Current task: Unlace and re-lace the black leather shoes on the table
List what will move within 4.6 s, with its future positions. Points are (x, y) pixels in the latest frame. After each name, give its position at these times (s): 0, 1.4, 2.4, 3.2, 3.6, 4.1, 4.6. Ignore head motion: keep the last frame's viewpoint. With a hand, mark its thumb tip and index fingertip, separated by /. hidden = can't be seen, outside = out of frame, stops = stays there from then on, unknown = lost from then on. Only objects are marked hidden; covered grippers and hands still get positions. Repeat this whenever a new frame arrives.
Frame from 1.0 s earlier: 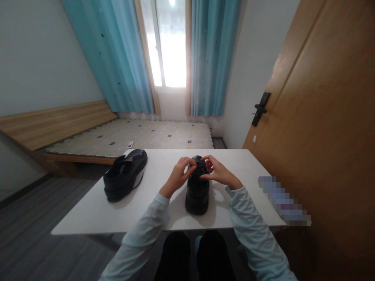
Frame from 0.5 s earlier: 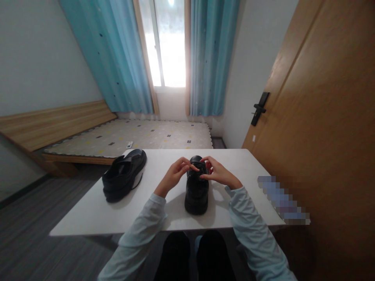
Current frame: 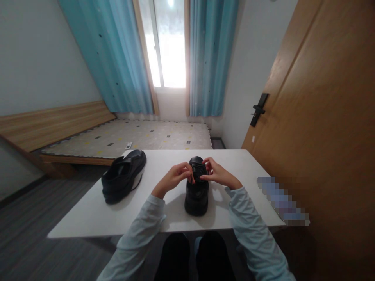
left hand: (192, 173)/(192, 175) (194, 164)/(190, 165) (190, 164)/(186, 167) (194, 166)/(193, 166) stops
right hand: (200, 178)/(203, 165) (197, 163)/(202, 166) (202, 165)/(207, 168) (200, 166)/(202, 168) (204, 168)/(208, 169) (205, 173)/(204, 167) (198, 169)/(202, 169)

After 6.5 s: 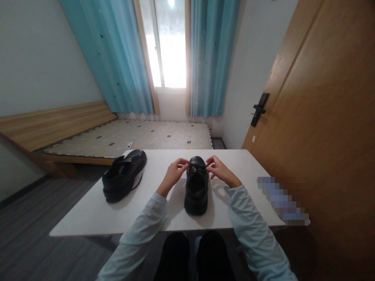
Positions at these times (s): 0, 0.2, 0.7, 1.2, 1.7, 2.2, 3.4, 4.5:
left hand: (190, 164)/(189, 164) (193, 166)/(193, 162) (196, 170)/(192, 171) (188, 170)/(187, 166) (189, 170)/(193, 167) (197, 171)/(196, 169) (189, 170)/(185, 173) (195, 168)/(194, 165)
right hand: (205, 169)/(207, 163) (202, 165)/(202, 164) (199, 169)/(202, 170) (207, 172)/(211, 173) (206, 174)/(207, 170) (197, 166)/(203, 170) (207, 173)/(211, 174) (201, 166)/(203, 165)

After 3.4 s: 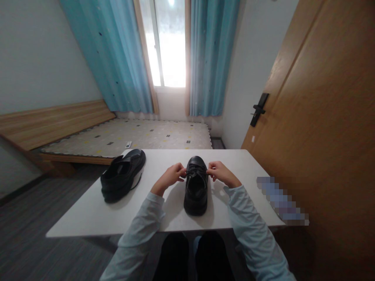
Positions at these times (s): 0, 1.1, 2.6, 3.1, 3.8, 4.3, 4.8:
black shoelace: (196, 171) (195, 166) (194, 171) (195, 169) (196, 164) (197, 165) (202, 181)
left hand: (188, 169)/(184, 173) (194, 168)/(193, 165) (188, 178)/(192, 181) (188, 165)/(192, 167) (198, 158)/(198, 155) (200, 160)/(202, 159) (205, 187)/(210, 191)
right hand: (207, 173)/(210, 173) (200, 166)/(202, 164) (200, 178)/(194, 179) (199, 171)/(195, 172) (194, 162)/(197, 166) (190, 176)/(193, 163) (191, 176)/(186, 170)

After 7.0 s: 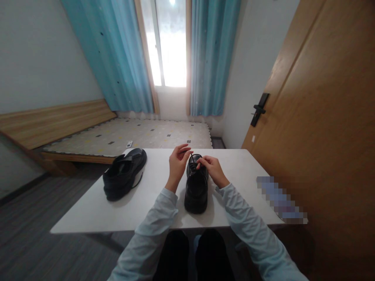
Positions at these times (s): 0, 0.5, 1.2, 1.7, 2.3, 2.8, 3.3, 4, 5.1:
black shoelace: (194, 162) (195, 161) (196, 161) (200, 160) (200, 160) (201, 163) (197, 165) (197, 167) (199, 171)
left hand: (191, 151)/(187, 146) (187, 151)/(186, 147) (195, 157)/(191, 147) (200, 164)/(198, 163) (198, 163)/(197, 164) (199, 164)/(198, 163) (192, 159)/(191, 163) (187, 153)/(185, 158) (193, 160)/(190, 163)
right hand: (198, 158)/(196, 163) (198, 158)/(195, 160) (195, 160)/(195, 163) (199, 159)/(201, 159) (199, 160)/(199, 160) (203, 159)/(202, 159) (205, 159)/(203, 161) (209, 158)/(211, 165) (221, 154)/(211, 170)

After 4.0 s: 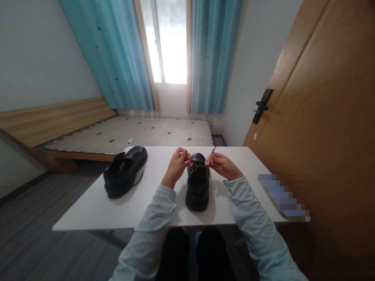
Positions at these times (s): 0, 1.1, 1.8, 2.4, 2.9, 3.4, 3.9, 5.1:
left hand: (188, 150)/(186, 154) (194, 157)/(191, 160) (195, 169)/(192, 169) (190, 169)/(192, 168) (190, 164)/(194, 167) (194, 163)/(195, 163) (198, 164)/(197, 165) (200, 163)/(199, 166)
right hand: (211, 155)/(212, 162) (223, 150)/(213, 167) (204, 176)/(207, 177) (200, 164)/(200, 167) (200, 162)/(199, 166) (199, 163)/(198, 163) (199, 162)/(199, 165) (206, 162)/(198, 163)

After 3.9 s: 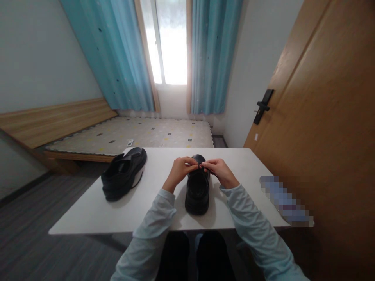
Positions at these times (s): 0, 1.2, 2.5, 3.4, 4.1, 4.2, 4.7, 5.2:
left hand: (200, 166)/(198, 167) (201, 165)/(200, 168) (201, 168)/(198, 169) (194, 169)/(193, 172) (191, 171)/(189, 175) (192, 171)/(190, 175) (190, 157)/(191, 157) (196, 163)/(198, 161)
right hand: (201, 164)/(200, 167) (208, 164)/(199, 165) (201, 167)/(200, 169) (210, 171)/(209, 172) (211, 175)/(212, 176) (211, 175)/(212, 176) (208, 163)/(207, 163) (192, 181)/(190, 168)

